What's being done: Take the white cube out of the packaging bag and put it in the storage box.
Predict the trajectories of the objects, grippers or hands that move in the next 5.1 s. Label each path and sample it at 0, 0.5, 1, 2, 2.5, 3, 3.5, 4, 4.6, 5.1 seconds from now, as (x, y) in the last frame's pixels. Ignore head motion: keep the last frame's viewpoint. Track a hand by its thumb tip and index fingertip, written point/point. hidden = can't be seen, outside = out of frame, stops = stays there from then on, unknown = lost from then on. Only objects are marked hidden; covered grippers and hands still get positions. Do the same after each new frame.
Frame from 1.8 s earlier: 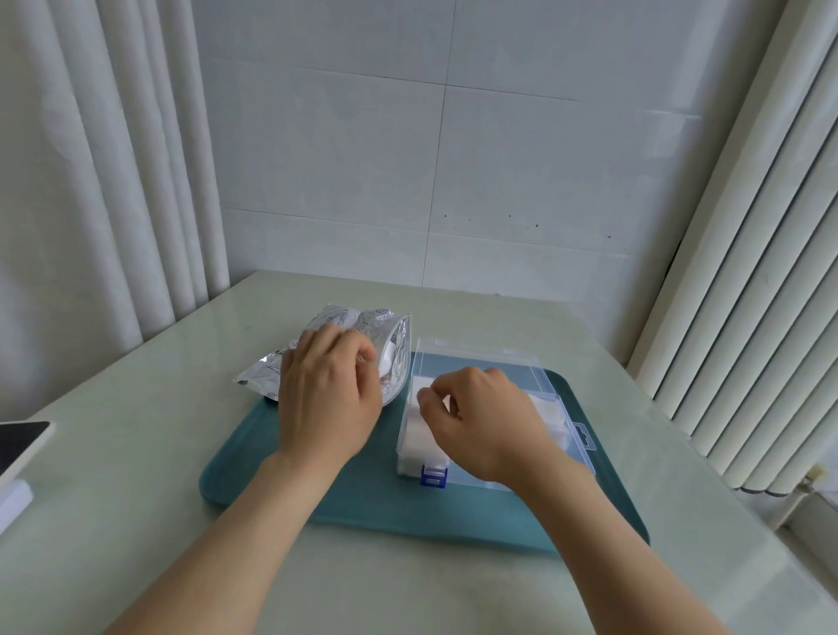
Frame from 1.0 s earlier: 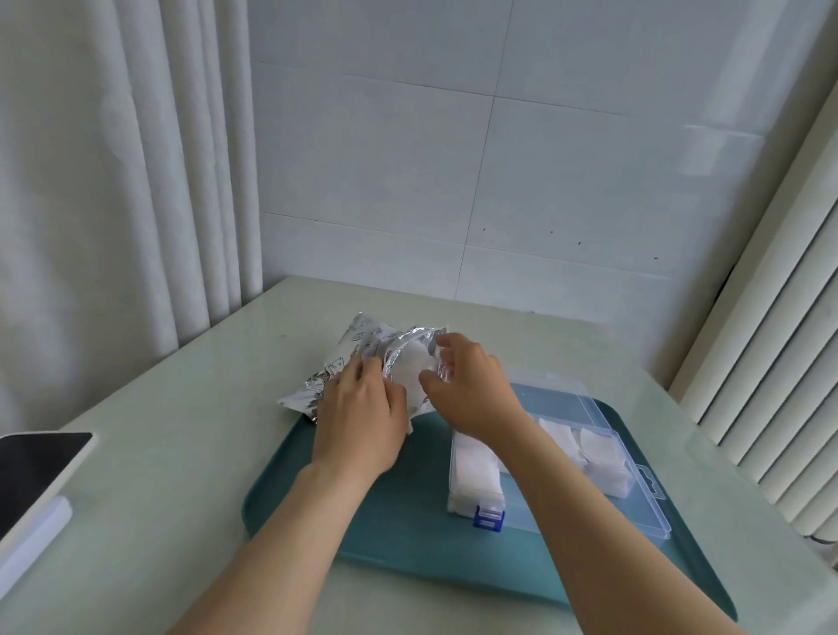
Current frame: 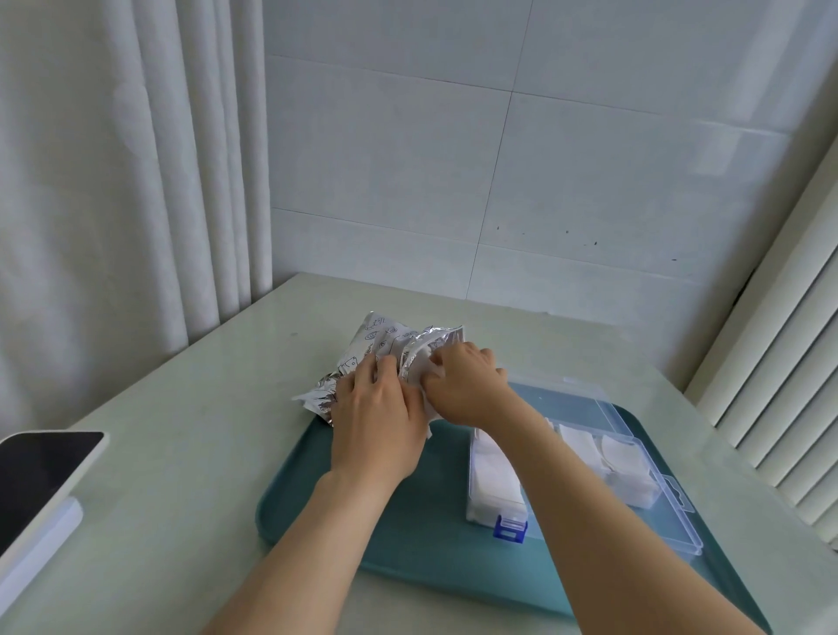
silver foil packaging bag: (380, 361) (379, 359) (378, 364) (414, 386) stops
bunch of white square pads: hidden (430, 379) (452, 362) (540, 390) (571, 414) (562, 403) (555, 411) (550, 410) (544, 420) (549, 418)
left hand: (408, 386)/(397, 367) (399, 380)/(395, 356) (401, 383)/(404, 326) (501, 403)/(525, 361) (534, 417)/(567, 380) (538, 411)/(553, 400) (519, 408)/(529, 410) (522, 410)/(546, 403) (504, 403)/(500, 380) (497, 381)/(524, 388)
right hand: (435, 378)/(435, 381) (412, 404)/(422, 357) (476, 381)/(487, 373) (540, 395)/(528, 390) (568, 412)/(552, 411) (565, 403)/(545, 409) (569, 416)/(550, 403) (564, 419)/(544, 420) (559, 419)/(551, 414) (559, 410)/(557, 411)

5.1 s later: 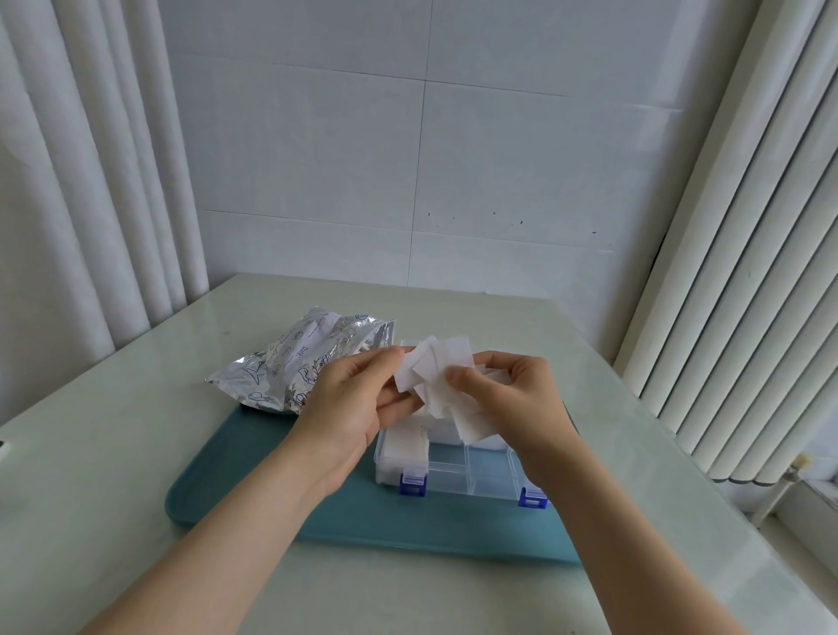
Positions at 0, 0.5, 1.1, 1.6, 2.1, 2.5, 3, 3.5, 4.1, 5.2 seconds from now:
bunch of white square pads: (444, 381) (439, 386) (439, 392) (443, 380) (439, 394) (438, 400) (449, 395) (447, 384) (446, 395) (445, 411)
left hand: (395, 352)/(422, 357) (403, 358)/(420, 360) (399, 365)/(417, 373) (394, 364)/(401, 354) (393, 360)/(417, 364) (415, 367)/(419, 372) (389, 350)/(393, 352) (396, 373)/(409, 361) (391, 378)/(417, 370) (397, 383)/(421, 384)
right hand: (452, 373)/(451, 374) (445, 377)/(443, 381) (449, 385)/(451, 395) (452, 371)/(456, 363) (441, 377)/(447, 380) (432, 389)/(441, 379) (449, 367)/(448, 374) (463, 357)/(460, 364) (453, 370)/(459, 385) (445, 387)/(451, 381)

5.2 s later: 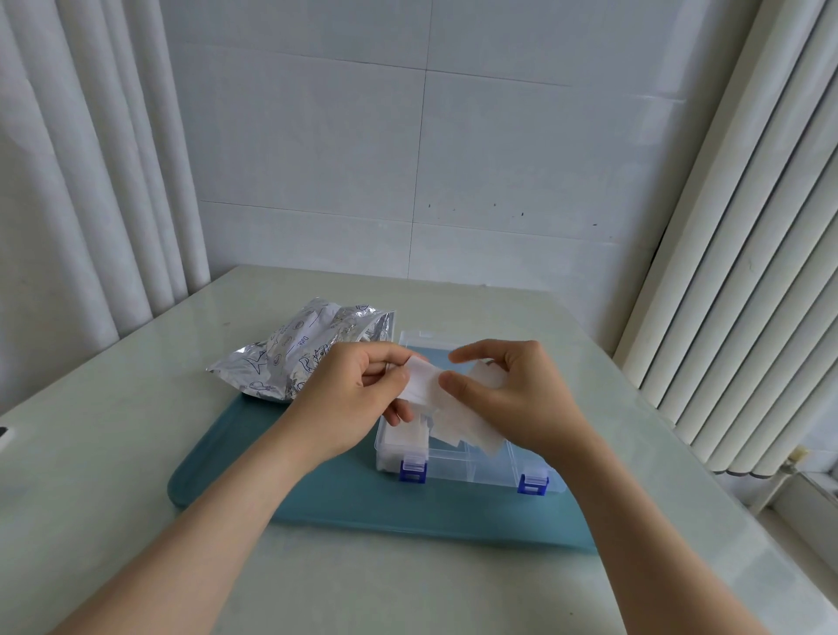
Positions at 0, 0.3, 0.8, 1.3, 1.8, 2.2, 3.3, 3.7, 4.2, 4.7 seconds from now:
bunch of white square pads: (445, 399) (447, 399) (449, 407) (450, 397) (436, 425) (440, 422) (458, 407) (460, 400) (433, 369) (419, 358)
left hand: (397, 372)/(422, 373) (383, 381)/(421, 360) (423, 380)/(444, 366) (406, 375)/(422, 364) (410, 369)/(402, 395) (408, 405)/(404, 402) (391, 431)/(395, 453) (399, 404)/(386, 430) (422, 369)/(425, 358) (414, 370)/(406, 338)
right hand: (445, 375)/(451, 369) (456, 376)/(457, 386) (446, 382)/(452, 394) (450, 372)/(451, 386) (434, 402)/(444, 424) (448, 383)/(445, 391) (468, 372)/(462, 376) (466, 351)/(464, 360) (471, 331)/(456, 327) (449, 353)/(447, 344)

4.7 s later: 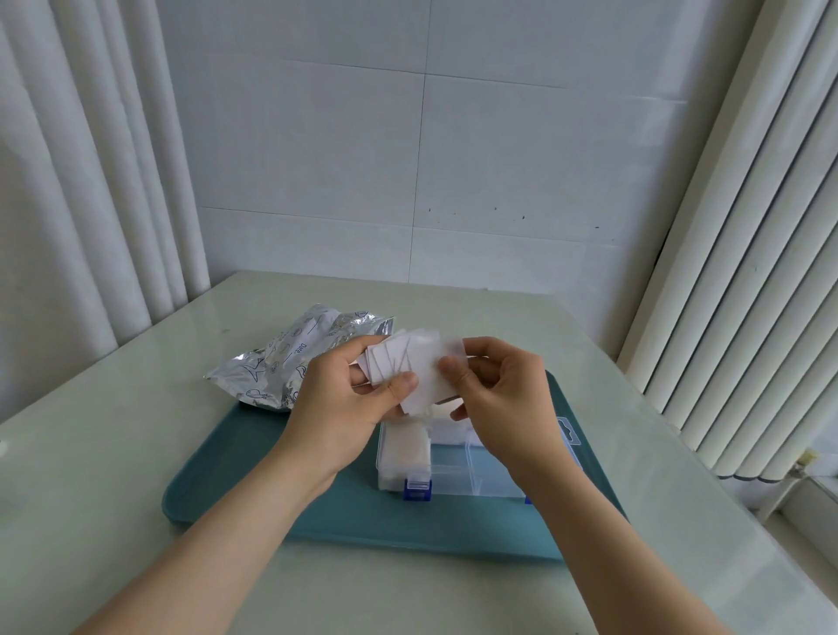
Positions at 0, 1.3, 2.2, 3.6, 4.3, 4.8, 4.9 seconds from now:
bunch of white square pads: (418, 367) (410, 369) (411, 366) (417, 376) (409, 349) (421, 361) (424, 361)
left hand: (413, 379)/(404, 346) (381, 360)/(388, 351) (383, 356)/(399, 343) (410, 374)/(430, 370) (390, 357)/(400, 360) (399, 363)/(428, 370) (402, 366)/(430, 372)
right hand: (449, 361)/(447, 352) (436, 388)/(449, 386) (448, 378)/(445, 367) (432, 375)/(428, 352) (443, 366)/(446, 343) (437, 364)/(448, 348) (436, 364)/(437, 351)

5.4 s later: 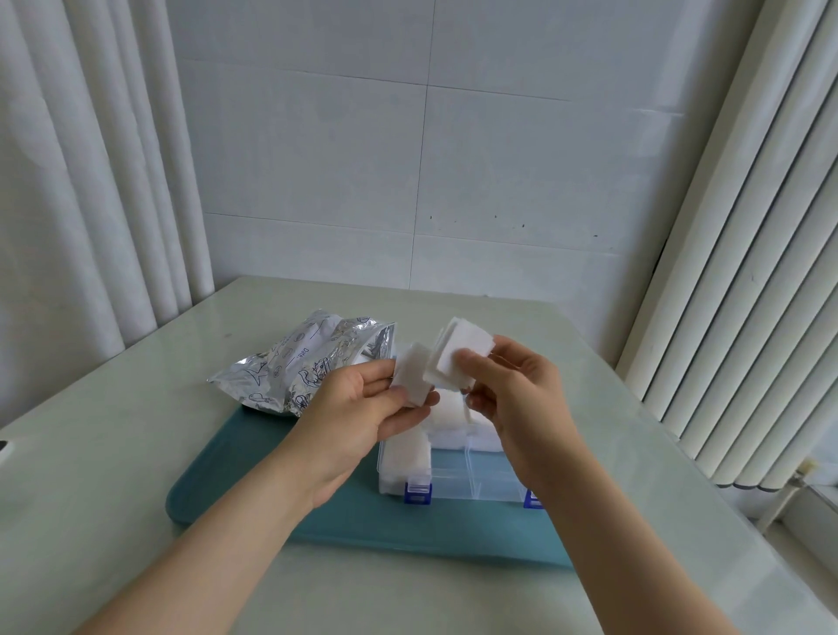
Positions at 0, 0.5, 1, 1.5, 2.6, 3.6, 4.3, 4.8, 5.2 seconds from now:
silver foil packaging bag: (310, 363) (310, 363) (310, 363) (310, 363) (310, 363) (310, 363) (309, 366) (288, 363) (281, 370)
bunch of white square pads: (445, 359) (419, 378) (412, 393) (401, 403) (457, 454) (447, 471) stops
left hand: (408, 394)/(429, 375) (392, 361)/(423, 373) (395, 359)/(437, 382) (390, 341)/(444, 380) (388, 438)/(426, 452) (432, 424)/(396, 457) (338, 360)/(321, 321) (289, 333)/(299, 357) (294, 328)/(301, 342)
right hand: (461, 361)/(459, 352) (400, 405)/(422, 344) (401, 423)/(420, 376) (394, 436)/(424, 416) (467, 434)/(475, 404) (445, 429)/(451, 451) (402, 386)/(371, 370) (368, 355)/(352, 353) (347, 377)/(337, 361)

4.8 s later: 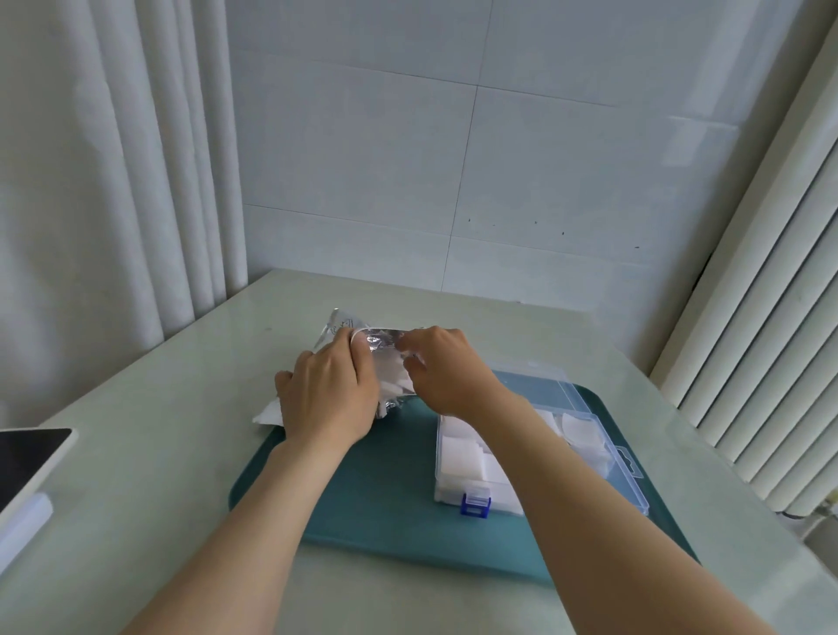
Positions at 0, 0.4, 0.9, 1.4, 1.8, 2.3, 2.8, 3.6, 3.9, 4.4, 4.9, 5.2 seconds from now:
silver foil packaging bag: (347, 365) (340, 373) (339, 375) (343, 375) (342, 374) (343, 375) (343, 377) (363, 383) (355, 388) stops
bunch of white square pads: hidden hidden (391, 362) (394, 360) (390, 357) (397, 367) (413, 351) (496, 364) (509, 370) (486, 375) (460, 370) (477, 375)
left hand: (346, 334)/(351, 358) (350, 329)/(353, 343) (347, 329)/(347, 347) (360, 339)/(355, 343) (364, 343)/(353, 339) (358, 337)/(355, 335) (370, 373)/(359, 334) (408, 376)/(409, 348) (476, 364)/(458, 321) (487, 377)/(499, 370) (439, 383)/(457, 394) (462, 380)/(476, 364)
right hand: (418, 360)/(400, 357) (397, 381)/(387, 364) (417, 359)/(397, 365) (376, 385)/(377, 359) (396, 372)/(378, 342) (385, 381)/(380, 362) (435, 348)/(403, 325) (526, 365)/(510, 334) (531, 372)/(527, 338) (515, 377)/(505, 352) (550, 355)/(538, 339) (508, 384)/(513, 373)

